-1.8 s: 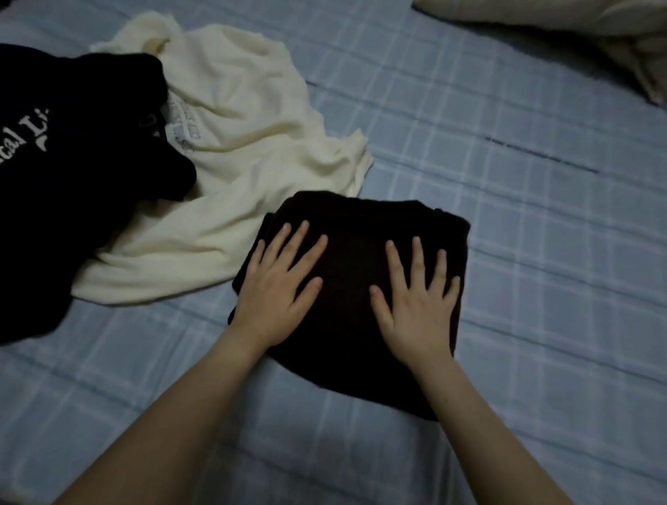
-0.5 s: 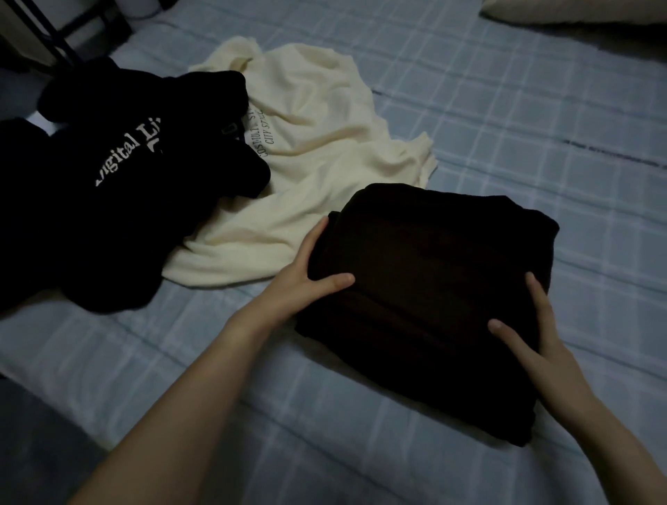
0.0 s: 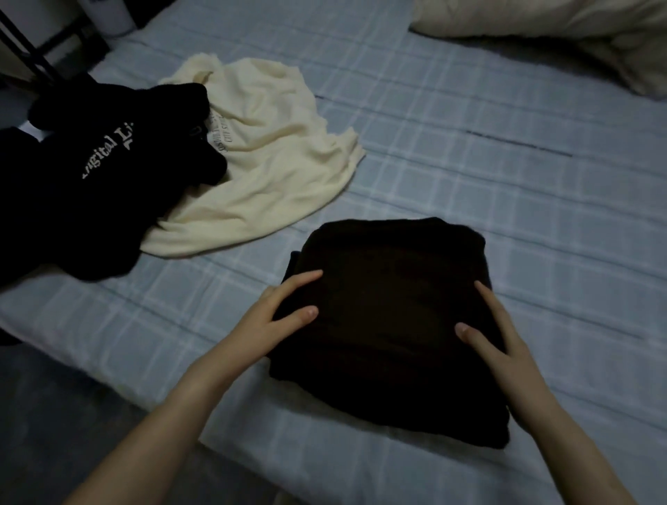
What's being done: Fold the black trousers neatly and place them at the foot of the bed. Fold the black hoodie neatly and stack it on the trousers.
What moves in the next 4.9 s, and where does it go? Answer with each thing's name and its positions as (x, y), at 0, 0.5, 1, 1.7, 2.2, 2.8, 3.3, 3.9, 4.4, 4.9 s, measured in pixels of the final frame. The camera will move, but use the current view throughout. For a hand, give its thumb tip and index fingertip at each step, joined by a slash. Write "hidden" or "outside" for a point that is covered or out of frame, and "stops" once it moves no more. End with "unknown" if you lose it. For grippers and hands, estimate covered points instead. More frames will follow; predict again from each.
folded black trousers: (391, 325) outside hidden hidden hidden outside outside (661, 267) stops

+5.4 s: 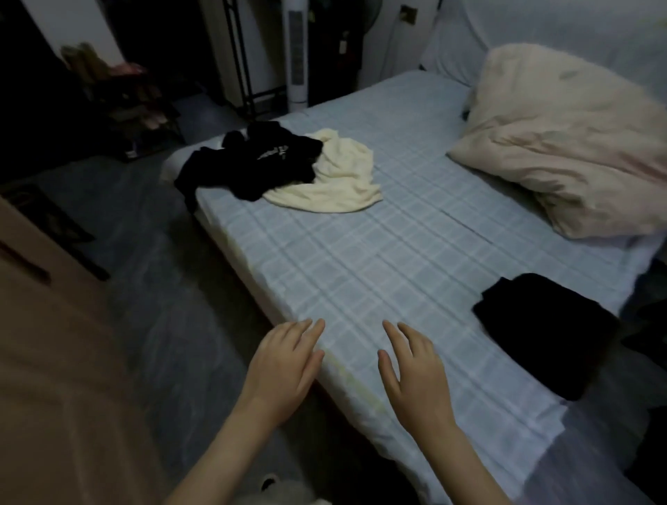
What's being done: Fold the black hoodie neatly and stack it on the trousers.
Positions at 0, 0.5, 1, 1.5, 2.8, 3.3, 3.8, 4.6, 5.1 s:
black hoodie with white lettering: (255, 163) (255, 163) (255, 163) (255, 163) (255, 147) (264, 116) (319, 172) (351, 203) (360, 273)
left hand: (318, 350)/(318, 327) (184, 283)/(192, 266) (187, 150)/(193, 150) (204, 115)/(212, 119) (237, 124)/(241, 118) (232, 65)/(241, 54) (291, 99)/(314, 84) (348, 123)/(362, 122) (347, 213)/(358, 205)
right hand: (382, 351)/(385, 328) (244, 276)/(252, 258) (239, 160)/(247, 152) (246, 135)/(251, 126) (276, 135)/(281, 126) (289, 100)/(298, 85) (346, 145)/(364, 128) (380, 174)/(392, 157) (374, 276)/(390, 274)

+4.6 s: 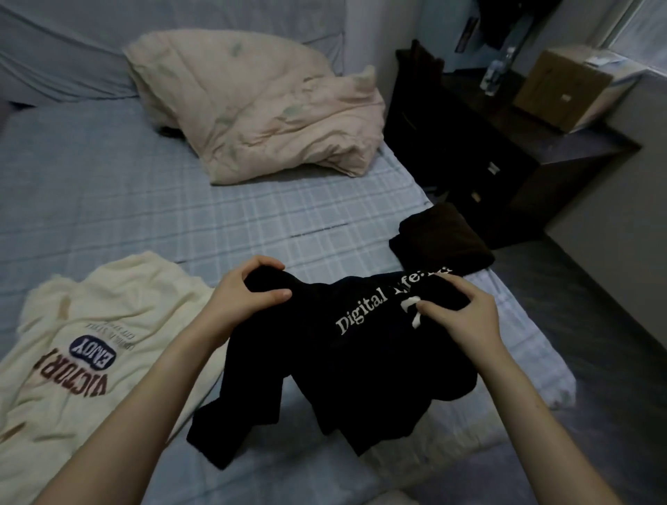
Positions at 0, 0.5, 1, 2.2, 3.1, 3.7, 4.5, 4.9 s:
black hoodie with white lettering: (354, 349) (354, 365) (364, 380) (339, 308) (339, 308) (343, 310) (339, 324) (348, 327)
left hand: (291, 295)/(285, 271) (310, 351)/(301, 330) (322, 330)/(301, 310) (343, 296)/(331, 287) (334, 307)/(328, 295) (362, 372)/(334, 349) (332, 406)/(312, 384) (339, 402)/(324, 380)
right hand: (419, 305)/(428, 280) (409, 360)/(408, 341) (365, 316)/(358, 295) (354, 293)/(348, 282) (349, 301)/(344, 286) (372, 363)/(382, 334) (382, 377)/(380, 356) (383, 376)/(378, 360)

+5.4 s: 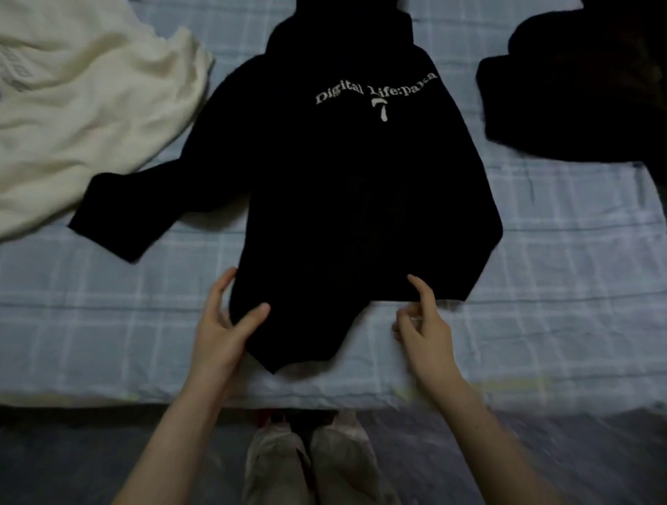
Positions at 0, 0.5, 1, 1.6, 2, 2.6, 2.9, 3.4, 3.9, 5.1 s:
black hoodie with white lettering: (349, 177) (353, 178) (354, 188) (359, 190) (363, 191) (360, 201) (367, 197) (367, 197) (367, 197) (336, 187)
left hand: (274, 309)/(237, 267) (306, 320)/(272, 269) (303, 338)/(235, 312) (308, 314)/(245, 290) (312, 311)/(268, 289) (297, 337)/(261, 312) (308, 283)/(295, 257) (323, 279)/(325, 242) (163, 203)/(154, 171) (94, 231)/(96, 210)
right hand: (401, 308)/(409, 274) (438, 274)/(447, 249) (453, 331)/(479, 294) (423, 293)/(450, 259) (425, 284)/(433, 260) (445, 326)/(447, 299) (415, 287)/(419, 260) (359, 262)/(361, 229) (214, 198)/(225, 166) (114, 210)/(144, 172)

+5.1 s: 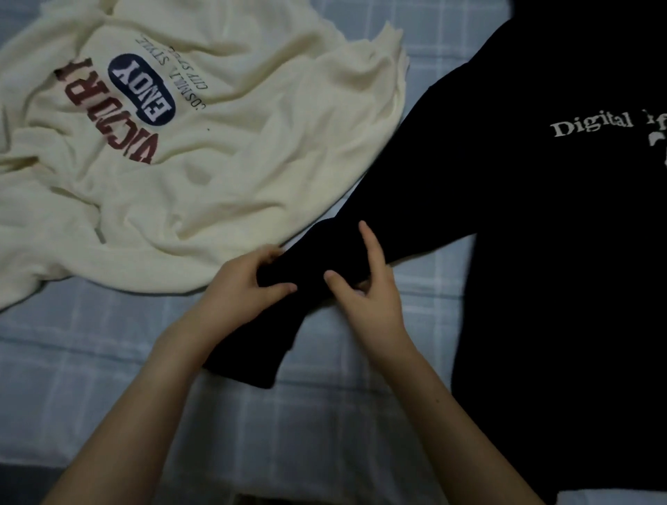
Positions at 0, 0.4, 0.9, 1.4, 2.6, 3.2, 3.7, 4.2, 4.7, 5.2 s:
black hoodie with white lettering: (558, 234) (547, 241) (518, 232) (467, 218) (337, 235) (322, 244) (326, 235) (366, 206) (593, 215) (572, 216)
left hand: (292, 287)/(292, 261) (218, 293)/(186, 300) (184, 347)/(161, 301) (115, 360)/(132, 322) (87, 345)/(77, 322) (89, 354)/(88, 342) (84, 376)/(83, 345) (51, 347)/(46, 290) (404, 169)/(424, 100) (470, 159)/(479, 112)
right hand: (329, 270)/(361, 221) (322, 309)/(339, 273) (226, 340)/(257, 295) (180, 375)/(205, 331) (139, 395)/(136, 340) (126, 386)/(120, 350) (114, 359)/(120, 318) (109, 326)/(105, 265) (426, 177)/(442, 103) (484, 162)/(490, 106)

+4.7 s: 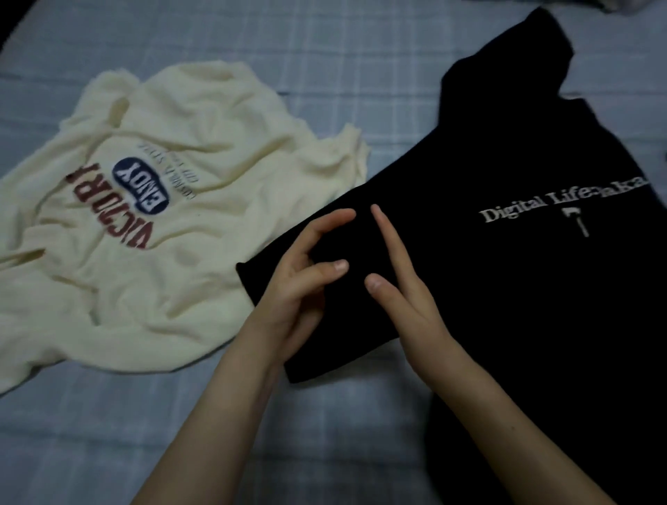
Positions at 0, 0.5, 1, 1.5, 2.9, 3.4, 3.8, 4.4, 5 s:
black hoodie with white lettering: (526, 281) (521, 273) (525, 254) (521, 274) (521, 274) (534, 280) (520, 269) (470, 284) (524, 260)
left hand: (346, 269)/(356, 218) (415, 240)/(418, 202) (429, 193)/(425, 159) (420, 228)/(418, 202) (625, 230)/(599, 195) (645, 217)/(624, 189) (599, 201)/(594, 146) (503, 259)/(468, 214) (586, 219)/(560, 167)
right hand: (365, 274)/(374, 214) (427, 243)/(427, 196) (449, 204)/(444, 170) (456, 220)/(455, 189) outside outside outside (558, 227)/(551, 205) outside

